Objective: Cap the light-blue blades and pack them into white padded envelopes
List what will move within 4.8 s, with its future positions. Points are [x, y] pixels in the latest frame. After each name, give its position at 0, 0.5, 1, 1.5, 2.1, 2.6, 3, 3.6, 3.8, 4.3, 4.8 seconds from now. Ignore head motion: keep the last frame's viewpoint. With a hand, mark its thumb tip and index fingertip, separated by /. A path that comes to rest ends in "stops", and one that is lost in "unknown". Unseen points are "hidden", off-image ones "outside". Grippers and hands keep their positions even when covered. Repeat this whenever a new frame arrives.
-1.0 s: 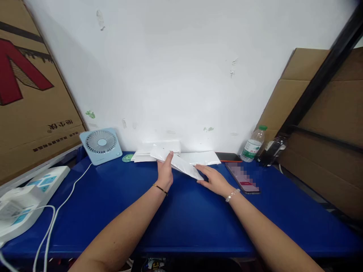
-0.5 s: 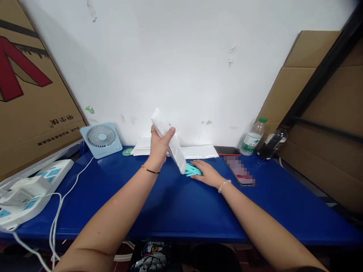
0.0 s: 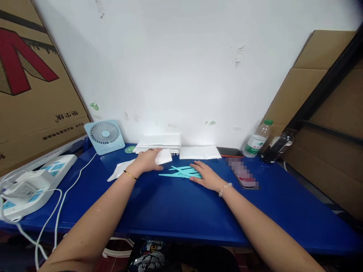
white padded envelope: [140, 165] [134, 171] stops
bunch of light-blue blades: [183, 172] [190, 174] [189, 178] stops
left hand: [162, 169]/[161, 150] [185, 170]/[183, 166] [187, 164]/[185, 165] [187, 165]/[186, 162] [180, 160]/[179, 161] [186, 174]/[186, 174] [183, 161]/[182, 161] [189, 173]/[188, 173] [182, 164]/[181, 166] [193, 176]/[191, 174] [185, 165]/[184, 163]
right hand: [192, 179]/[190, 165] [203, 167]/[200, 166] [200, 165]/[199, 167] [207, 168]/[207, 168] [211, 164]/[213, 166] [199, 174]/[200, 173] [210, 164]/[211, 165] [204, 176]/[206, 176] [209, 167]/[210, 168] [207, 179]/[209, 178] [209, 170]/[210, 170]

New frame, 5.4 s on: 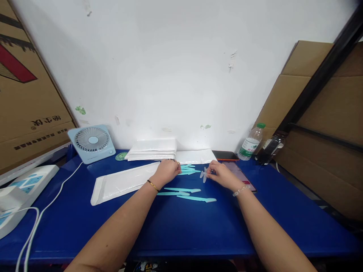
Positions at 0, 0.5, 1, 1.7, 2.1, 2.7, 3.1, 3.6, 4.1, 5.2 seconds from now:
left hand: [180, 172]/[178, 173] [185, 191]/[183, 188] [182, 180]/[180, 174] [185, 175]/[183, 176] [194, 200]/[193, 191] [181, 173]/[180, 174] [180, 170]/[181, 172] [184, 181]/[183, 179] [181, 174]/[180, 176] [178, 170]/[177, 174]
right hand: [207, 174]/[209, 176] [196, 190]/[198, 188] [208, 172]/[208, 174] [198, 175]/[200, 179] [207, 174]/[208, 177] [207, 172]/[208, 177] [211, 168]/[206, 166] [207, 177]/[209, 177] [205, 174]/[204, 175] [207, 181]/[205, 180]

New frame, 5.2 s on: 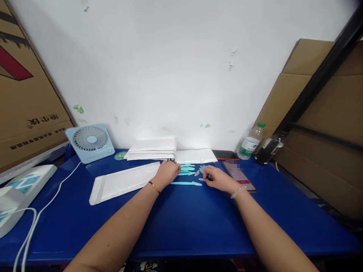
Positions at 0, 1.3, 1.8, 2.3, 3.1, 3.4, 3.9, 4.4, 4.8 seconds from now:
left hand: [178, 170]/[177, 174] [184, 172]/[183, 174] [185, 172]/[183, 174] [187, 172]/[184, 174] [180, 172]/[179, 176] [182, 171]/[181, 175] [185, 171]/[183, 174] [185, 179]/[185, 181] [178, 171]/[179, 168]
right hand: [207, 180]/[205, 180] [202, 170]/[203, 168] [202, 171]/[202, 170] [200, 174]/[199, 172] [203, 176]/[201, 178] [206, 167]/[205, 163] [205, 163]/[207, 162] [210, 166]/[210, 168] [215, 178]/[212, 176]

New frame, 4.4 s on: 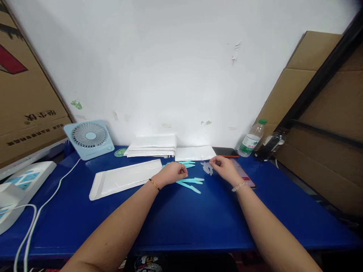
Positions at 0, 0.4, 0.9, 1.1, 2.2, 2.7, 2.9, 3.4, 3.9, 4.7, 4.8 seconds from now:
left hand: [186, 176]/[185, 177] [178, 168]/[179, 165] [180, 164]/[180, 165] [186, 163]/[185, 167] [191, 168]/[187, 176] [179, 168]/[179, 169] [179, 168]/[178, 170] [180, 167]/[180, 169] [184, 170]/[183, 172] [180, 168]/[180, 166] [180, 168]/[180, 167]
right hand: [211, 163]/[211, 165] [215, 174]/[212, 172] [208, 163]/[208, 162] [208, 159]/[209, 158] [201, 172]/[199, 172] [207, 171]/[205, 171] [207, 171]/[205, 172] [203, 168]/[200, 169] [201, 170]/[197, 171] [204, 171]/[203, 172] [205, 171]/[204, 172]

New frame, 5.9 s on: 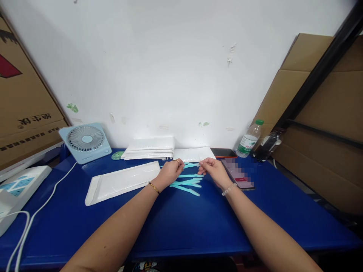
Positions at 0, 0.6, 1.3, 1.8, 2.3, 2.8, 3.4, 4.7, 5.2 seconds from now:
left hand: [184, 166]/[184, 170] [178, 169]/[177, 164] [179, 164]/[179, 167] [183, 171]/[183, 174] [177, 171]/[177, 173] [178, 167]/[178, 168] [179, 166]/[179, 167] [176, 165]/[176, 166] [176, 165]/[176, 167]
right hand: [200, 162]/[200, 166] [206, 166]/[205, 165] [201, 164]/[199, 163] [198, 171]/[195, 169] [205, 167]/[205, 169] [200, 168]/[199, 170] [201, 167]/[199, 168] stops

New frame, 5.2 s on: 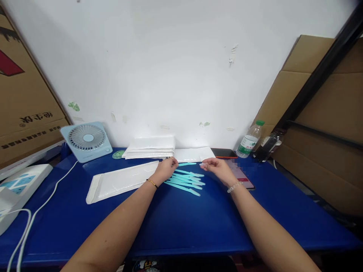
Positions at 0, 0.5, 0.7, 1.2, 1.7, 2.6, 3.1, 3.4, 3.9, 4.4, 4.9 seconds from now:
white padded envelope: [124, 181] [124, 181] [124, 181] [124, 181] [124, 181] [124, 181] [124, 181] [124, 181] [145, 175] [170, 158] [172, 172]
bunch of light-blue blades: [185, 181] [185, 181] [185, 181] [185, 181] [187, 180] [193, 168] [186, 169] [201, 173] [208, 169] stops
left hand: [176, 165]/[177, 166] [177, 164]/[177, 166] [178, 165]/[178, 166] [178, 166]/[178, 167] [185, 185]/[185, 165] [192, 175]/[190, 170] [199, 176]/[193, 177] [181, 193]/[183, 173] [153, 160]/[151, 158] unknown
right hand: [203, 165]/[203, 163] [203, 165]/[203, 163] [202, 166]/[202, 163] [200, 166]/[200, 163] [199, 171]/[197, 169] [197, 171]/[196, 158] [187, 172]/[188, 151] [196, 165]/[193, 166] [201, 160]/[201, 159] [196, 163]/[205, 167] [196, 166]/[204, 167]

